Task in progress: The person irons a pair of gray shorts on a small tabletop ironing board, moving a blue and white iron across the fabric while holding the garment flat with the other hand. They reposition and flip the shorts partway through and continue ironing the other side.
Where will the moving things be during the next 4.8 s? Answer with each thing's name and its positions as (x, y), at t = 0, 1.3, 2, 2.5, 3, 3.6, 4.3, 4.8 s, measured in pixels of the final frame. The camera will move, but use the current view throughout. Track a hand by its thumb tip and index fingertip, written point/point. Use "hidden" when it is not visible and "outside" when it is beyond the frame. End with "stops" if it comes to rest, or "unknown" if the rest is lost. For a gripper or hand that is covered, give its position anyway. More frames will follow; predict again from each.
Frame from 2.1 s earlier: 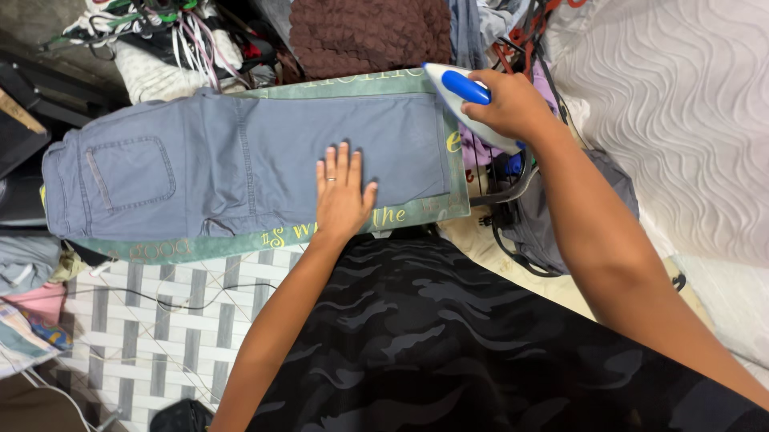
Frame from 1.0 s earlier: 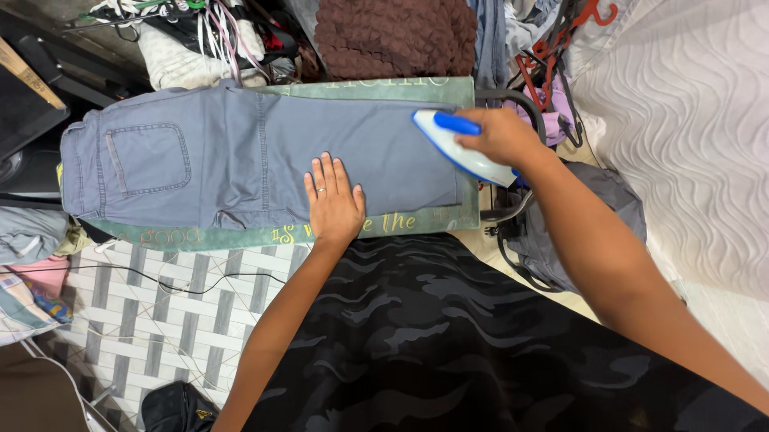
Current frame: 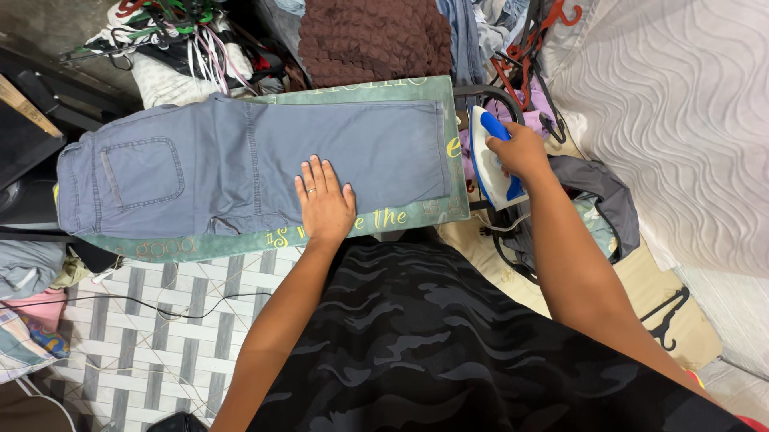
blue and white iron: (494, 158) (428, 146) stops
gray shorts: (246, 166) (226, 158) (235, 152) (150, 183) (92, 220) (143, 213) (2, 292) (103, 286)
left hand: (347, 186)/(322, 161) (196, 207)/(187, 182) (107, 219)/(102, 200) outside (5, 306)/(1, 295) (34, 314)/(22, 287) outside outside
right hand: (487, 141)/(495, 136) (276, 148)/(280, 132) (314, 190)/(318, 190) (357, 152)/(361, 158) (234, 173)/(236, 165) (229, 234)/(218, 223) (73, 251)/(46, 248) (177, 214)/(166, 200)

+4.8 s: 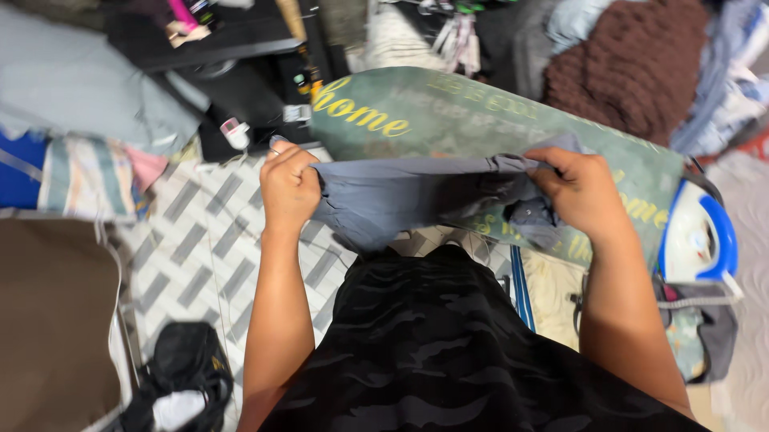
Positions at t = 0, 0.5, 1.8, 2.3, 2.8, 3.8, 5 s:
gray shorts: (421, 194) (585, 221) (603, 174) (551, 171) (542, 170) (542, 159) (523, 162)
left hand: (306, 169)/(314, 165) (467, 174)/(461, 147) (465, 183)/(436, 146) (434, 170)/(410, 142) (392, 138)/(371, 128) (499, 176)/(497, 135) (624, 233)/(634, 195)
right hand: (533, 175)/(529, 159) (684, 231)/(686, 218) outside (578, 223)/(587, 211) (554, 227)/(553, 217) (589, 190)/(622, 175) (691, 250)/(715, 236)

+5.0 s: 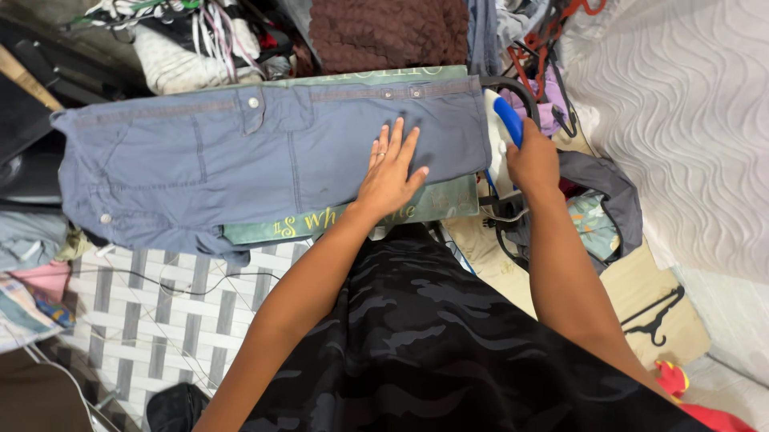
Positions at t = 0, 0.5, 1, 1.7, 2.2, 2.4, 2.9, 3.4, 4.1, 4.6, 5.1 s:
blue and white iron: (505, 138) (385, 176) (185, 221) (232, 227) (242, 224) (220, 247) (192, 254) (189, 262) (154, 245) (143, 242) (128, 241)
left hand: (426, 171)/(416, 128) (305, 186)/(290, 153) (227, 233)/(194, 216) (240, 263)/(220, 244) (225, 266)/(227, 255) (163, 237)/(136, 225) (140, 217)/(137, 221) (141, 212)/(140, 213) (143, 226)/(144, 223) stops
right hand: (510, 146)/(524, 121) (426, 188)/(432, 163) (221, 190)/(243, 182) (268, 208)/(277, 193) (290, 208)/(295, 191) (261, 234)/(276, 218) (245, 239)/(258, 223) (257, 250)/(265, 234) (222, 220)/(239, 203) (208, 220)/(227, 201) (187, 222)/(206, 201)

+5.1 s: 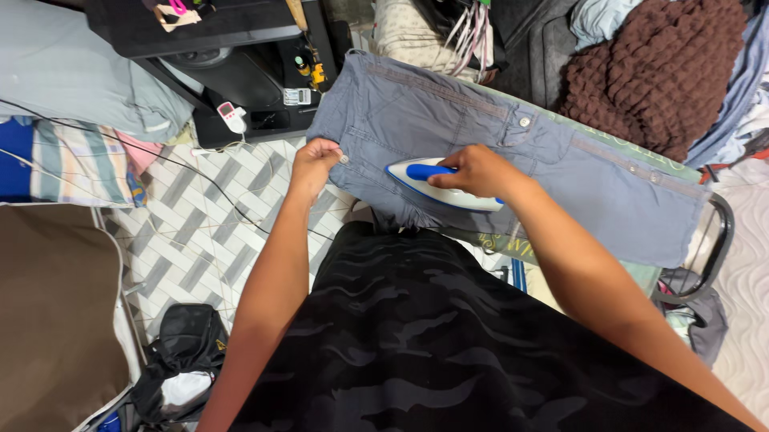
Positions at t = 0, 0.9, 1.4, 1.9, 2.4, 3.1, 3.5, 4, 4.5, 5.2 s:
blue and white iron: (442, 184) (442, 181) (442, 198) (415, 182) (394, 165) (435, 156) (441, 147) (444, 137) (395, 110) (394, 113)
left hand: (339, 152)/(340, 151) (338, 155)/(340, 154) (337, 165)/(335, 161) (338, 165)/(336, 162) (332, 156)/(335, 155) (361, 125)/(352, 134) (354, 126)/(350, 135) (350, 125)/(347, 135) (346, 128)/(345, 132) (342, 144)/(338, 151)
right hand: (427, 181)/(434, 169) (434, 188)/(437, 178) (433, 201)/(440, 189) (400, 187)/(409, 173) (384, 161)/(399, 156) (424, 151)/(435, 148) (426, 131)/(440, 130) (430, 127)/(445, 129) (382, 94)/(396, 93) (378, 89)/(395, 88)

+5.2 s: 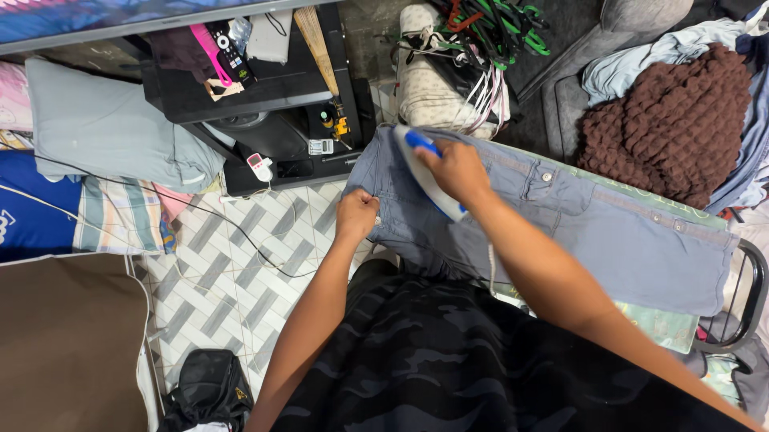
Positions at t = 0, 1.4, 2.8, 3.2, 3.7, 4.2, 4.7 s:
blue and white iron: (429, 172) (472, 204) (492, 197) (520, 216) (527, 217) (516, 210) (513, 206)
gray shorts: (535, 218) (543, 219) (544, 223) (557, 233) stops
left hand: (376, 197)/(372, 202) (373, 189)/(368, 197) (393, 126)/(391, 127) (398, 128)/(395, 128) stops
right hand: (415, 151)/(428, 148) (461, 189)/(477, 191) (490, 170)/(499, 189) (526, 194)/(528, 214) (545, 186)/(528, 203) (533, 178)/(519, 197) (517, 176)/(510, 193)

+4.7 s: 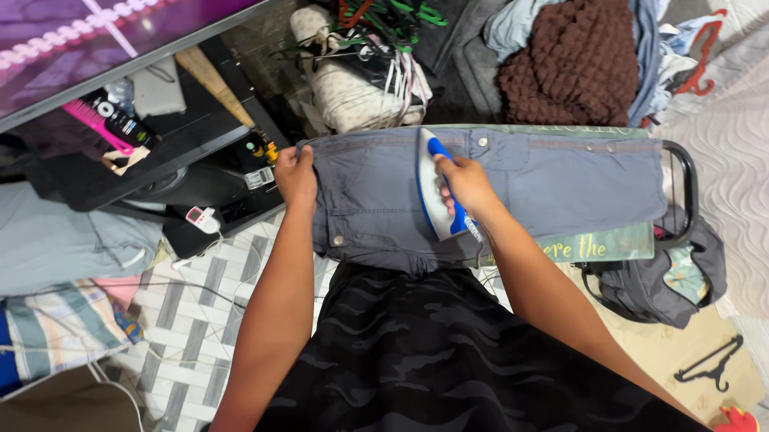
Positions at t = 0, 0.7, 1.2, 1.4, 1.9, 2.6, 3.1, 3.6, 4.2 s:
blue and white iron: (441, 187) (370, 185) (368, 188) (356, 177) (408, 208) (362, 194) (357, 179) (362, 193) (368, 193)
gray shorts: (493, 192) (471, 192) (469, 198) (468, 193) (462, 191) (459, 184) stops
left hand: (308, 148)/(304, 150) (309, 210)/(288, 193) (308, 210)/(288, 194) (307, 208)/(288, 193) (325, 223)/(316, 224) (319, 222)/(316, 224) stops
right hand: (434, 158)/(434, 176) (349, 174)/(362, 181) (345, 180)/(363, 182) (333, 165)/(357, 172) (390, 209)/(405, 193) (342, 192)/(365, 184) (330, 172)/(355, 164) (339, 195)/(356, 183) (343, 204)/(361, 188)

